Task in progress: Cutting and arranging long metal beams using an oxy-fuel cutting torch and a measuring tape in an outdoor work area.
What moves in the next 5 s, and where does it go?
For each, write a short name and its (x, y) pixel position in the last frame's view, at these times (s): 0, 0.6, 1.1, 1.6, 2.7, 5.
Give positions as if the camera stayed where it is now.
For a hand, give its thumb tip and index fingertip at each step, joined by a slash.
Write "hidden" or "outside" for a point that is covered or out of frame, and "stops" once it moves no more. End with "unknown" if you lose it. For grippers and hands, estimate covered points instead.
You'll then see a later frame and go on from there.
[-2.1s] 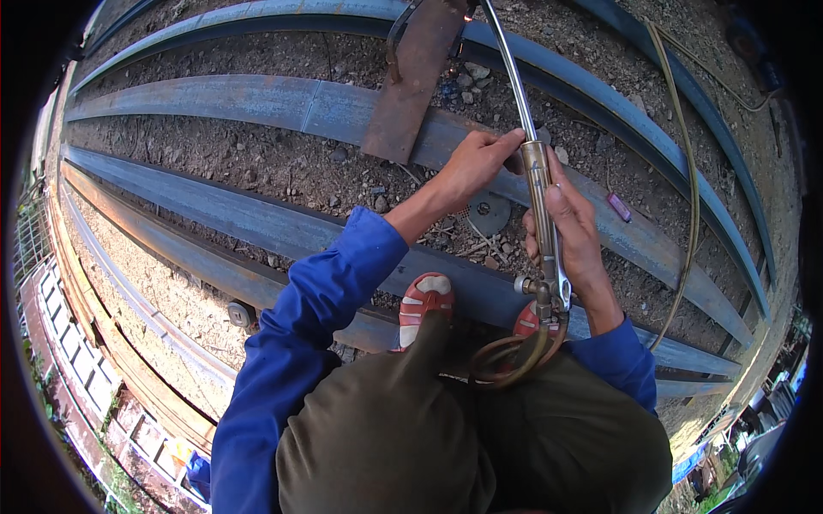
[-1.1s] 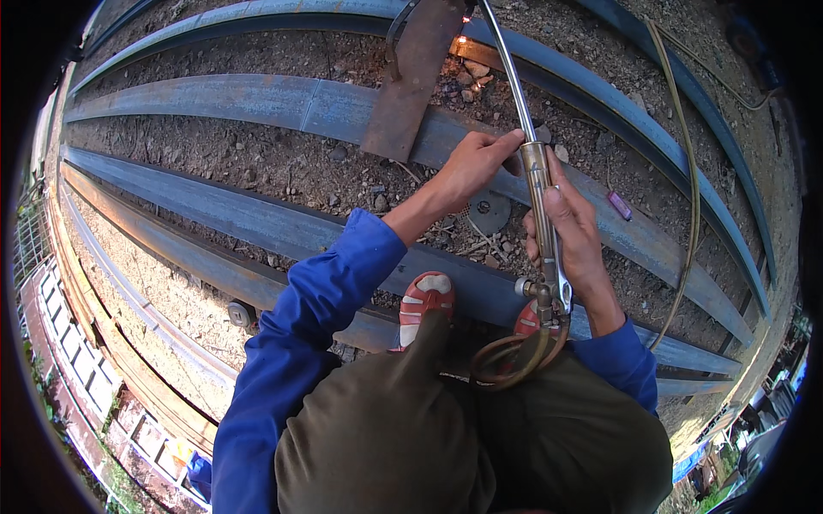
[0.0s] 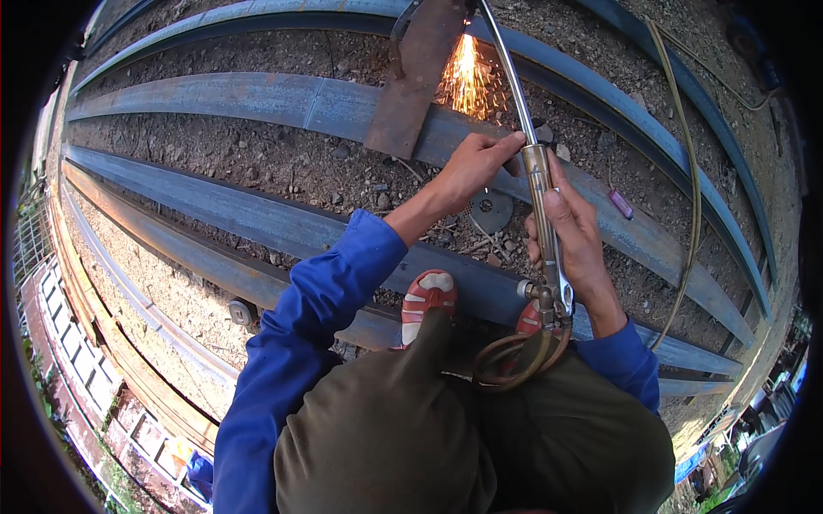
oxy-fuel cutting torch: (536, 170) (536, 171) (537, 175) (572, 164) (716, 209) hidden
rusty guide plate with handle: (414, 75) (414, 75) (414, 75) (414, 75) (444, 2) hidden
long blue-grey steel channel beam: (553, 64) (553, 64) (553, 64) (553, 64) (553, 64) (593, 71)
tan twin gas hose: (694, 180) (694, 180) (694, 180) (694, 180) (696, 115) (746, 229)
left hand: (520, 136)/(515, 173) (520, 136)/(514, 174) (520, 140)/(514, 176) (513, 143)/(505, 175) outside (561, 69)/(556, 47)
right hand: (554, 188)/(544, 156) (552, 190)/(543, 157) (555, 193)/(544, 160) (599, 193)/(580, 153) (737, 270)/(722, 198) unknown

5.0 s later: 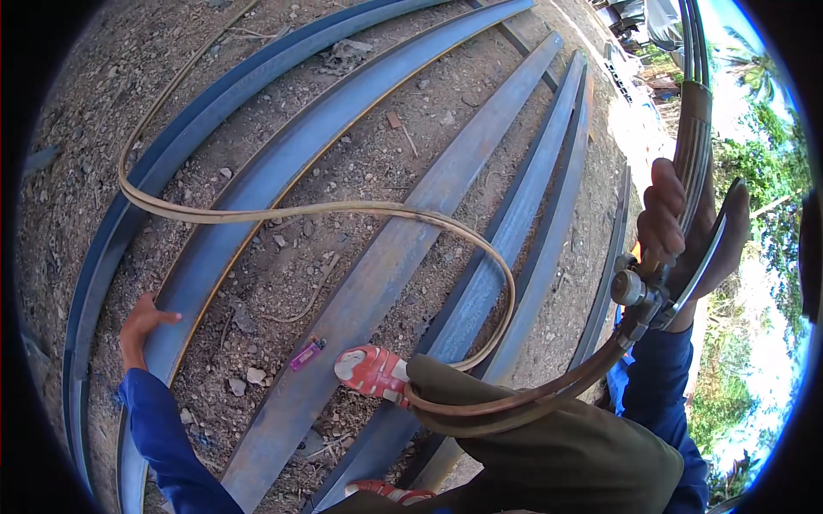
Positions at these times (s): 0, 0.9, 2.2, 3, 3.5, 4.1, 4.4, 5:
oxy-fuel cutting torch: (694, 135) (705, 242) hidden (764, 417) hidden hidden (382, 371) (441, 251)
long blue-grey steel channel beam: (171, 328) (194, 320) (206, 304) (234, 274) (230, 287) (219, 294) (206, 323) (206, 323)
tan twin gas hose: (360, 207) (305, 259) (203, 284) (231, 336) (250, 351) (227, 397) (265, 317) (349, 249)
left hand: (176, 322)/(157, 294) (204, 324)/(179, 311) (211, 308)/(195, 291) (220, 311)/(201, 295) (219, 318)/(199, 298) (220, 322)/(199, 311) (366, 362)/(388, 376) (425, 320)/(438, 317)
right hand: (743, 185)/(680, 150) (718, 240)/(684, 194) unknown

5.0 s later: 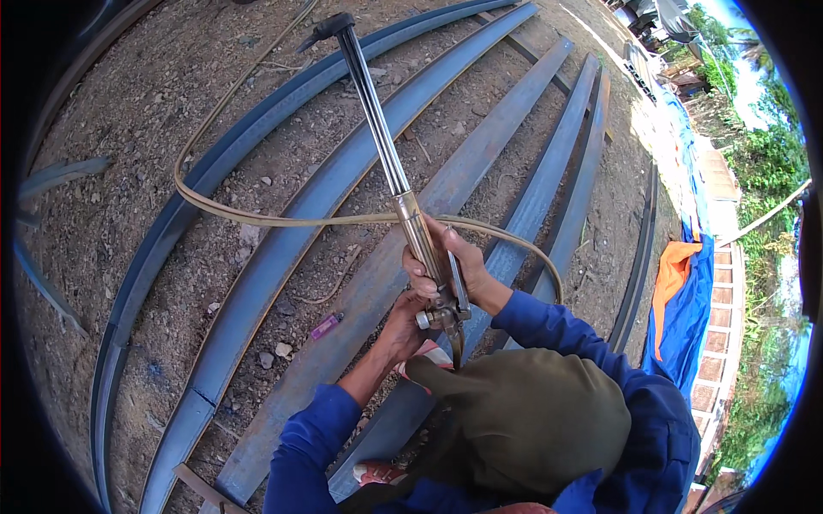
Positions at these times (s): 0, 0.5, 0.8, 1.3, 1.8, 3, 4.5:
oxy-fuel cutting torch: (409, 212) (507, 213) (511, 242) (473, 220) hidden hidden hidden
purple lighter: (325, 326) (320, 322) (278, 334) (277, 388) (280, 444) (428, 509) hidden
long blue-grey steel channel beam: (244, 302) (244, 302) (244, 302) (244, 302) (245, 316) (224, 334) (235, 351)
tan twin gas hose: (347, 220) (338, 213) (323, 198) (231, 205) stops
left hand: (427, 294)/(438, 292) (333, 321)/(333, 313) (266, 317)/(264, 311) (293, 322)/(279, 314) (289, 449)/(281, 442) (440, 501)/(437, 501) (237, 302)/(256, 303)
right hand: (450, 231)/(400, 212) (499, 226)/(520, 207) (504, 241)/(519, 231) (344, 220)/(328, 195) (287, 245)/(259, 233) (385, 321)/(357, 313) (266, 241)/(257, 244)

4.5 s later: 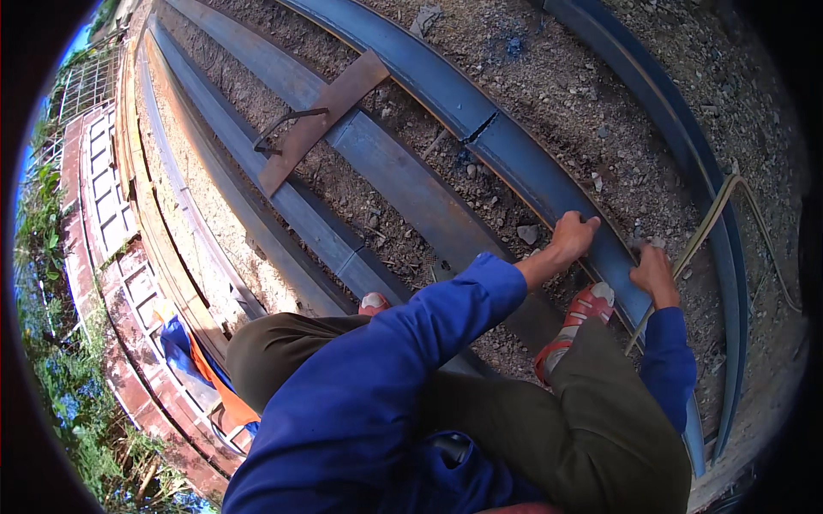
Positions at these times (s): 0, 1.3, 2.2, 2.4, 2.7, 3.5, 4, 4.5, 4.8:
left hand: (599, 216)/(590, 232) (604, 265)/(605, 260) (600, 273)/(603, 253) (601, 277)/(604, 253) (611, 277)/(617, 254) (608, 276)/(616, 258) (608, 273)/(614, 249) (607, 280)/(612, 251) (612, 280)/(615, 255)
right hand: (644, 269)/(642, 245) (612, 307)/(630, 285) (613, 293)/(635, 280) (619, 291)/(636, 280) (626, 292)/(636, 283) (624, 300)/(641, 289) (619, 304)/(624, 287) (623, 302)/(636, 288) (635, 304)/(647, 286)

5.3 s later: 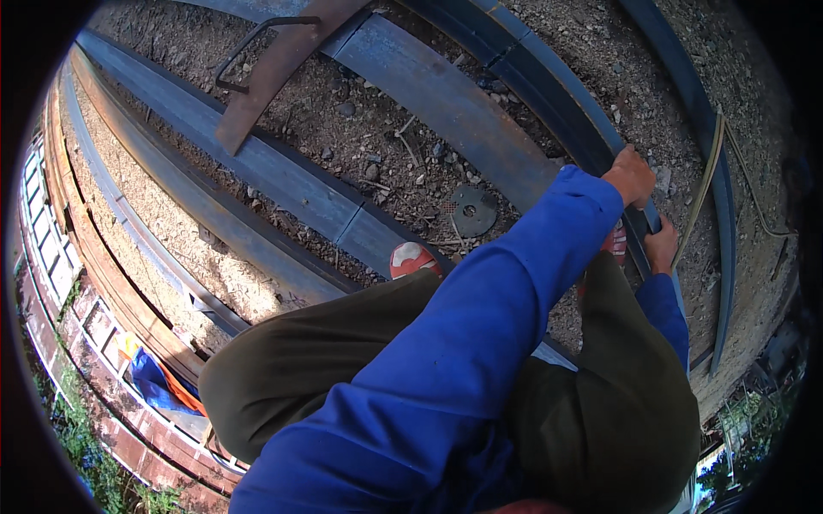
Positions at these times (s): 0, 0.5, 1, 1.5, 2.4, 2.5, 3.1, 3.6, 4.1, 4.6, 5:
long blue-grey steel channel beam: (579, 122) (592, 123) (582, 117) (571, 113) (542, 120) (547, 121) (589, 171) (567, 154) (554, 146) (509, 100) (517, 109)
left hand: (635, 206)/(633, 183) (637, 205)/(635, 183) (637, 205)/(638, 181) (631, 205)/(632, 177) (607, 201)/(612, 186) (606, 211)/(610, 187) (603, 208)/(610, 188) (599, 194)/(603, 177) (598, 200)/(601, 183) (603, 210)/(606, 189) (601, 224)/(608, 190)
right hand: (649, 233)/(659, 211) (651, 231)/(659, 210) (652, 231)/(661, 211) (646, 231)/(655, 211) (625, 241)/(637, 231) (621, 236)/(635, 230) (633, 233)/(625, 235) (619, 215)/(614, 212) (626, 215)/(625, 215) (646, 260)/(641, 262) (643, 260)/(639, 260)

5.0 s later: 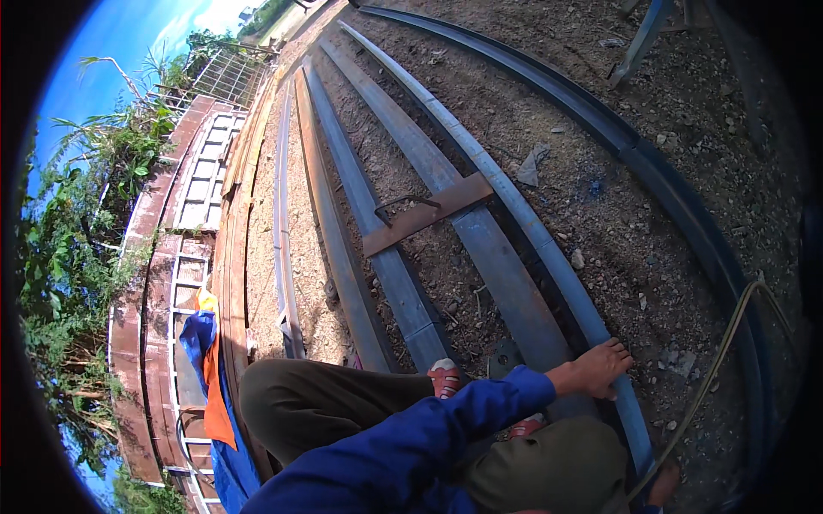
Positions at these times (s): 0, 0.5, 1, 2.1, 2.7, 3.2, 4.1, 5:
long blue-grey steel channel beam: (576, 298) (574, 308) (585, 325) (593, 322) (599, 326) (615, 362) (605, 381) (638, 329)
left hand: (609, 398)/(623, 367) (607, 399)/(624, 365) (616, 404)/(629, 373) (643, 386)/(616, 387) (645, 388)/(618, 399) (643, 399)/(617, 403) (636, 407)/(615, 405) (668, 356)/(648, 360)
right hand: (665, 459)/(662, 462) (663, 464)/(662, 464) (681, 479)/(673, 482) (609, 317)/(618, 346) (594, 310)/(612, 333) (640, 379)/(633, 394) (636, 417)/(624, 432) (668, 376)/(658, 388)

